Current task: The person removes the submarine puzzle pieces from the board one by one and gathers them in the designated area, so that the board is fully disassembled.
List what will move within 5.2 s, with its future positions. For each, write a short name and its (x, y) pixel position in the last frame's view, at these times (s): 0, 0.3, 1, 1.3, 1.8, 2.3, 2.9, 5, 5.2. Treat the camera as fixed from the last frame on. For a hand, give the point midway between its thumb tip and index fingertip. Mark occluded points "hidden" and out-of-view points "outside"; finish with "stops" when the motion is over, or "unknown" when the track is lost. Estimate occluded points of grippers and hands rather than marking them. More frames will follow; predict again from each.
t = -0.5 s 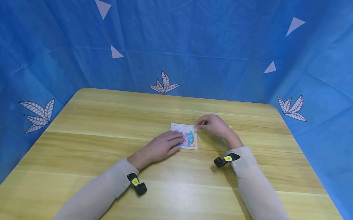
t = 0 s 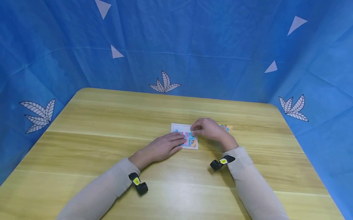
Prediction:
teal and blue edge puzzle piece: (192, 136) (192, 137) (192, 137) (192, 136) (191, 136) (193, 134) (207, 136) (232, 139) (232, 139)
right hand: (192, 131) (191, 132) (191, 132) (192, 131) (192, 130) (194, 127) (207, 129) (230, 132) (230, 130)

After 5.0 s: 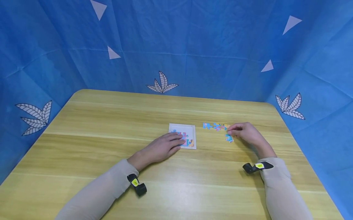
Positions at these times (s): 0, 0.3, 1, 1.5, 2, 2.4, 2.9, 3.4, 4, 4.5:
right hand: (228, 131) (227, 130) (206, 130) (191, 131) (185, 131) stops

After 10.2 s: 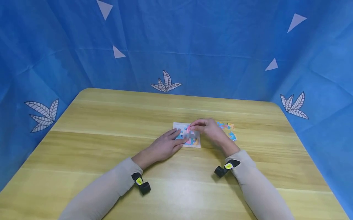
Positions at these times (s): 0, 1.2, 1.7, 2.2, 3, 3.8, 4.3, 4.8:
pink center puzzle piece: (188, 130) (218, 128) (223, 128) (224, 133) (222, 136) hidden hidden (223, 136)
left hand: (187, 142) (187, 143) (187, 142) (186, 141) (185, 140) (181, 135) stops
right hand: (191, 127) (218, 124) (224, 125) (225, 131) (222, 133) (211, 131) (190, 129) (180, 130)

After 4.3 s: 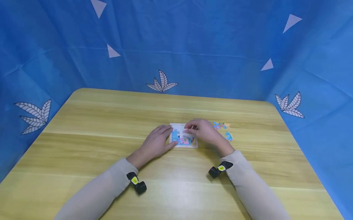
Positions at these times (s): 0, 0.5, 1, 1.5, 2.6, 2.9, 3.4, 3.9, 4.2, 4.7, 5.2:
blue edge puzzle piece: (175, 134) (175, 134) (174, 134) (175, 133) (174, 133) (181, 127) (196, 130) (207, 134) (208, 135) stops
left hand: (176, 135) (177, 135) (177, 135) (177, 136) (176, 134) (176, 134) (176, 134) (175, 133) (175, 133) (184, 141) (187, 147)
right hand: (186, 130) (176, 131) (175, 131) (177, 131) (177, 128) (183, 122) (197, 124) (208, 127) (208, 130) (207, 130) (198, 132)

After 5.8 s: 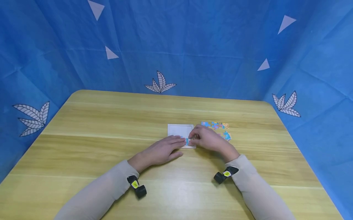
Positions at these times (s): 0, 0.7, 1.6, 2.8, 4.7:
orange and blue corner puzzle piece: (189, 142) (190, 142) (196, 136) (233, 143) (229, 149)
right hand: (190, 141) (190, 140) (196, 134) (232, 140) (228, 148)

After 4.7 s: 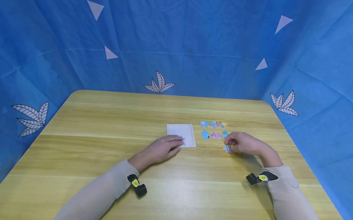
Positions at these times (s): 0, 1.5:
right hand: (227, 147) (185, 137)

